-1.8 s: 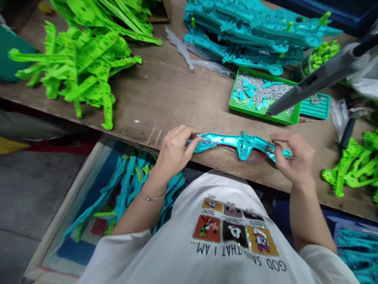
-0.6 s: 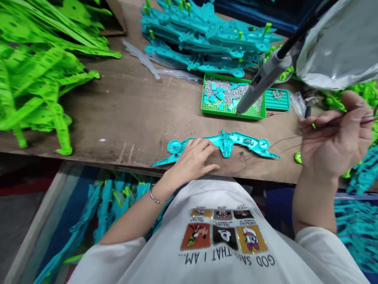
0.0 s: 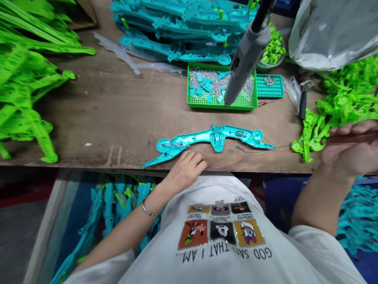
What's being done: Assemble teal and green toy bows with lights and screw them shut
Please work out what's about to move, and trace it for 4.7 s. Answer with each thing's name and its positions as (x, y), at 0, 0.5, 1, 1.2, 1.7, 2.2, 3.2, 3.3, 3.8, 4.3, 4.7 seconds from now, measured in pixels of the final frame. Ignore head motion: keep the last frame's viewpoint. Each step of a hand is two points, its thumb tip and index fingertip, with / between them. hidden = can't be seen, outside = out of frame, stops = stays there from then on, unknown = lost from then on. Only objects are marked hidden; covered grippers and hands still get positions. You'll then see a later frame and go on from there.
thin red and blue wire: (281, 147) (273, 145) (230, 151) (219, 149) (194, 144) (225, 141) (224, 136) (224, 136) (223, 137) (225, 136) (228, 135)
left hand: (203, 165)/(205, 165) (193, 163)/(194, 159) (178, 158)/(175, 153) (175, 159)/(176, 156) (188, 148)/(191, 145) (214, 148)/(214, 138) (214, 152)/(210, 151) (214, 152)/(211, 150) (214, 152)/(211, 150) (211, 136)/(213, 142) (216, 134)/(218, 140)
right hand: outside (318, 113)/(319, 117) (236, 138)/(234, 120) (193, 160)/(177, 145) (204, 149)/(195, 145) (233, 142)/(227, 141) (229, 132)/(229, 135) (227, 133)/(227, 136) (227, 134)/(225, 136) (228, 135)/(226, 137) (233, 134)/(230, 136)

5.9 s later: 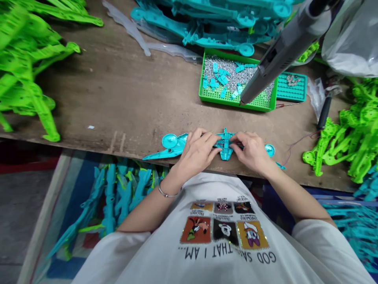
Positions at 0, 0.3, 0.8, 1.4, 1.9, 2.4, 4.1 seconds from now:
thin red and blue wire: (226, 143) (226, 144) (222, 145) (213, 141) (215, 143) (216, 144) (177, 132)
left hand: (220, 149)/(222, 140) (215, 143)/(218, 144) (210, 145)/(213, 145) (204, 143)/(208, 142) (204, 147)/(209, 145) (205, 149)/(209, 146) (145, 134)/(143, 129)
right hand: (232, 144)/(230, 144) (234, 151)/(228, 142) (235, 147)/(229, 143) (237, 144)/(238, 132) (233, 143)/(232, 132) (234, 142)/(232, 133) (247, 137)/(242, 138)

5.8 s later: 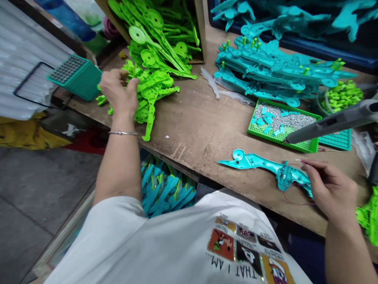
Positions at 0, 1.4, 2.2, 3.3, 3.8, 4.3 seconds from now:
thin red and blue wire: hidden (258, 161) (256, 163) (256, 160) (234, 149) (232, 150)
right hand: (303, 167)/(301, 161) (271, 163)/(266, 161) (270, 166)/(265, 163) (266, 161)/(261, 159) (243, 155)/(242, 140) (239, 150)/(236, 146)

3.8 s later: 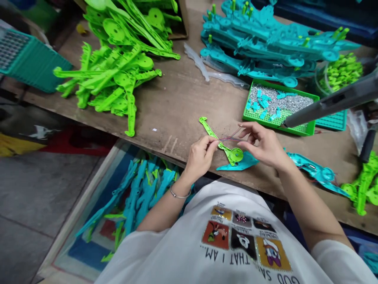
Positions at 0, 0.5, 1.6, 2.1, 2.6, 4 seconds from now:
thin red and blue wire: (229, 138) (226, 138) (237, 144) (239, 144) (243, 146) (226, 139)
left hand: (218, 142)/(218, 145) (219, 144)/(220, 145) (226, 144)/(225, 145) (225, 143)/(226, 145) (231, 147)/(233, 148) (215, 146)/(218, 140)
right hand: (239, 144)/(236, 127) (233, 139)/(231, 134) (253, 144)/(246, 143) (257, 142)/(251, 142) (254, 146)/(246, 137) (227, 141)/(228, 145)

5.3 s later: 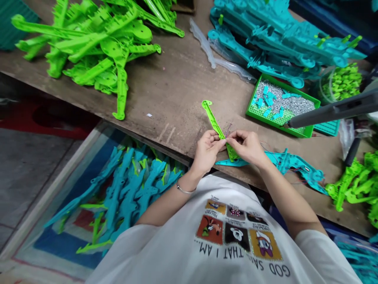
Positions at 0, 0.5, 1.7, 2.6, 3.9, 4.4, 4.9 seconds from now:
thin red and blue wire: (226, 136) (229, 133) (225, 138) (230, 144) stops
left hand: (228, 140)/(221, 135) (228, 141)/(221, 135) (228, 141)/(221, 136) (229, 141)/(216, 128) (230, 142)/(214, 125) stops
right hand: (228, 139)/(227, 141) (230, 142)/(228, 143) (228, 150)/(226, 147) (239, 150)/(238, 151) (237, 146)/(239, 151) (237, 149)/(236, 151) (242, 158)/(237, 157)

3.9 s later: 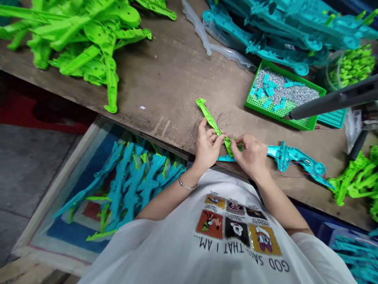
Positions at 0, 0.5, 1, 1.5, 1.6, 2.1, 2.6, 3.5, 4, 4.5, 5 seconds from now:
teal toy bow body half: (282, 155) (282, 155) (283, 155) (285, 156) (285, 156) (287, 156) (288, 155) (288, 154) (289, 154) stops
left hand: (227, 135)/(210, 118) (227, 135)/(210, 117) (226, 135)/(209, 117) (224, 137)/(208, 114) (228, 143)/(218, 120) (238, 160)/(243, 142) (237, 159)/(241, 145) (244, 160)/(247, 145) stops
right hand: (234, 140)/(237, 144) (234, 142)/(234, 144) (239, 152)/(235, 150) (241, 146)/(240, 148) (240, 146)/(239, 147) (246, 144)/(242, 146) (248, 145)/(245, 145) (257, 148)/(248, 148) (257, 147)/(252, 148) (258, 148)/(252, 149) (272, 149)/(265, 149)

